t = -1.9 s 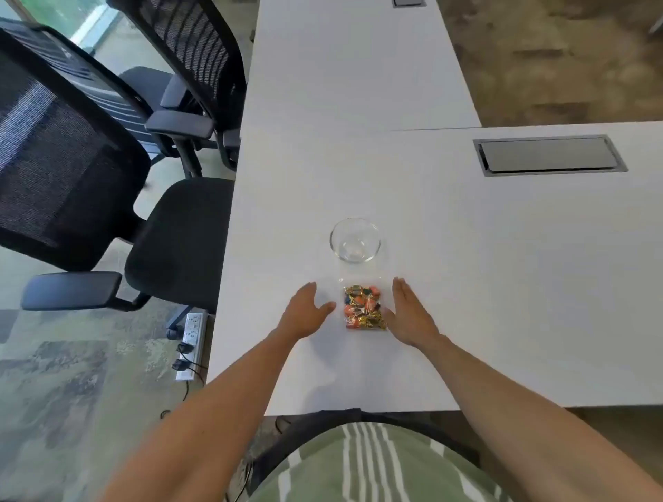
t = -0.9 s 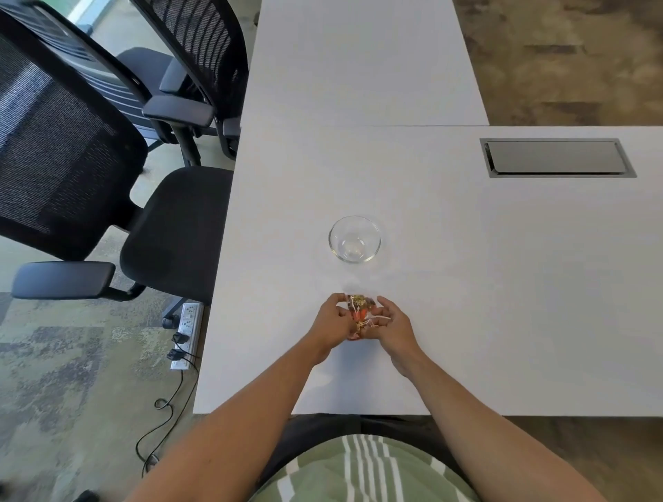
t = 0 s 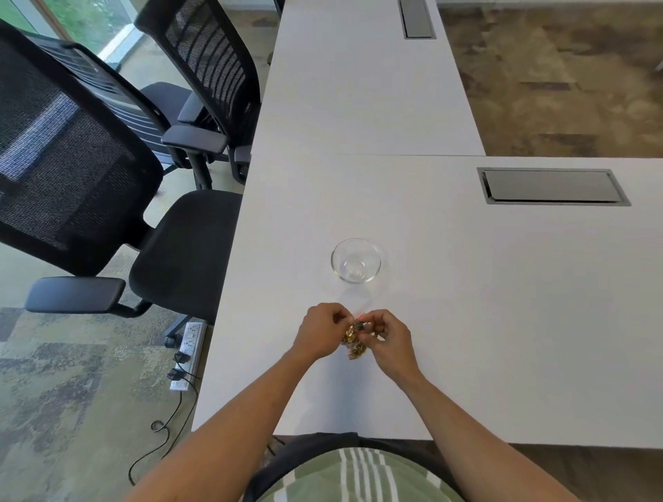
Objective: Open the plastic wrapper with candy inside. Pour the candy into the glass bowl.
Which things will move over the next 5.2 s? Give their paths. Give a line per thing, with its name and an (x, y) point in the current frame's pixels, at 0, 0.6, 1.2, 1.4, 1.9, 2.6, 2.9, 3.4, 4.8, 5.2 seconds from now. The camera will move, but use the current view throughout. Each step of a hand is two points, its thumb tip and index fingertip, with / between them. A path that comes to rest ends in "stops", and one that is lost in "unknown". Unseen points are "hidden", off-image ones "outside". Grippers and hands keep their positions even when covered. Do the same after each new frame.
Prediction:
clear plastic wrapper bag: (356, 334) (355, 323) (352, 319) (352, 316) (351, 318) (361, 310) (393, 295) (384, 272) (370, 251) (373, 243)
bunch of orange and gold candies: (355, 340) (355, 324) (352, 317) (351, 314) (350, 318) (360, 311) (392, 294) (390, 279) (354, 263) (355, 263)
left hand: (348, 319)/(351, 323) (359, 329)/(350, 334) (352, 318)/(351, 334) (349, 309)/(342, 333) (330, 313)/(331, 324) (350, 295)/(347, 304) (379, 279)/(376, 285) (348, 250)/(347, 260) (339, 268)/(343, 247) (339, 255)/(332, 252)
right hand: (363, 339)/(360, 324) (360, 311)/(356, 324) (359, 315)/(355, 328) (353, 308)/(350, 323) (363, 312)/(364, 327) (377, 307)/(372, 313) (407, 291)/(386, 300) (404, 268)/(388, 268) (375, 249)/(376, 246) (392, 242)/(387, 239)

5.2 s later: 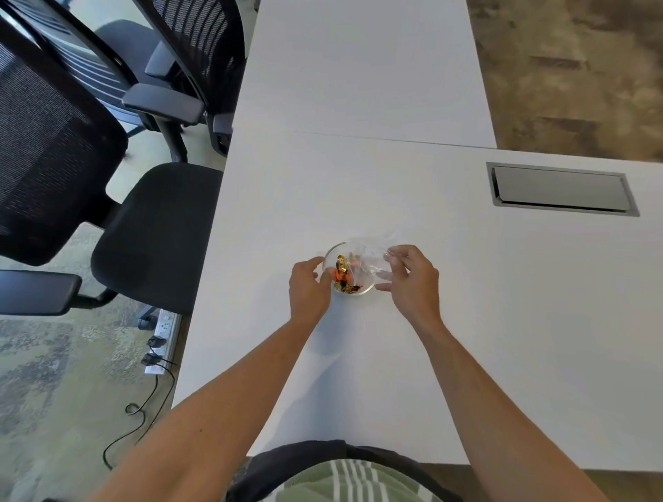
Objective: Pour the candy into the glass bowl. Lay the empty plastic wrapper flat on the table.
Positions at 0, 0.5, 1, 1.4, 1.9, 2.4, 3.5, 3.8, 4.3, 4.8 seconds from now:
clear plastic wrapper bag: (373, 258) (364, 293) (364, 315) (352, 327) (349, 335) stops
left hand: (332, 266)/(324, 259) (343, 294)/(337, 284) (341, 302)/(339, 299) (334, 293)/(336, 308) (363, 323)/(357, 326) (339, 322)/(334, 328) (331, 320)/(332, 326) (341, 324)/(341, 327) stops
right hand: (395, 258)/(389, 254) (395, 304)/(391, 293) (396, 303)/(390, 305) (384, 311)/(376, 314) (363, 322)/(361, 326) (375, 321)/(374, 324) (366, 321)/(362, 324) (359, 324)/(357, 327) (351, 327)/(349, 328) (353, 327)/(353, 328)

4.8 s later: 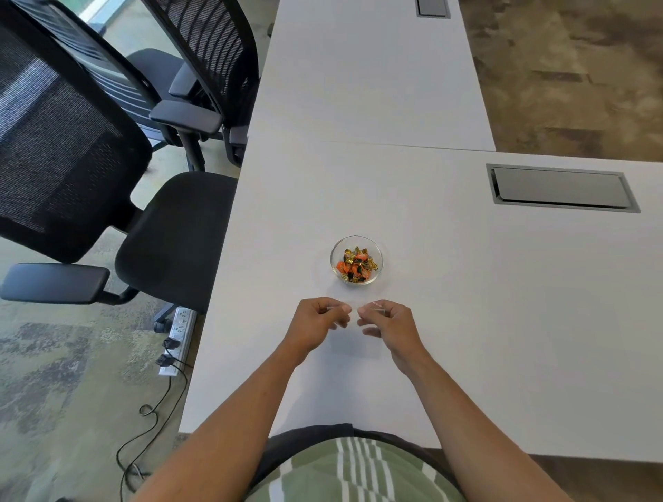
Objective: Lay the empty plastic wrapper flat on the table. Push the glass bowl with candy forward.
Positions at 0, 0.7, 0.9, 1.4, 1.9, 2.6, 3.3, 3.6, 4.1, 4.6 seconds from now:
clear plastic wrapper bag: (353, 318) (350, 318) (351, 318) (350, 320) (350, 322) (351, 328) (348, 338) (352, 341) stops
left hand: (347, 306)/(351, 310) (336, 305)/(341, 309) (335, 305)/(341, 308) (344, 312)/(343, 313) (342, 311)/(347, 313) (347, 316)/(348, 319) (331, 320)/(333, 324) (334, 318)/(331, 321) (327, 304)/(327, 305) (336, 261)/(330, 255)
right hand: (359, 309)/(359, 311) (376, 307)/(361, 311) (376, 306)/(362, 309) (361, 312)/(358, 311) (358, 312)/(356, 312) (357, 315)/(355, 317) (367, 319)/(361, 320) (370, 318)/(367, 319) (385, 316)/(384, 303) (379, 260)/(377, 253)

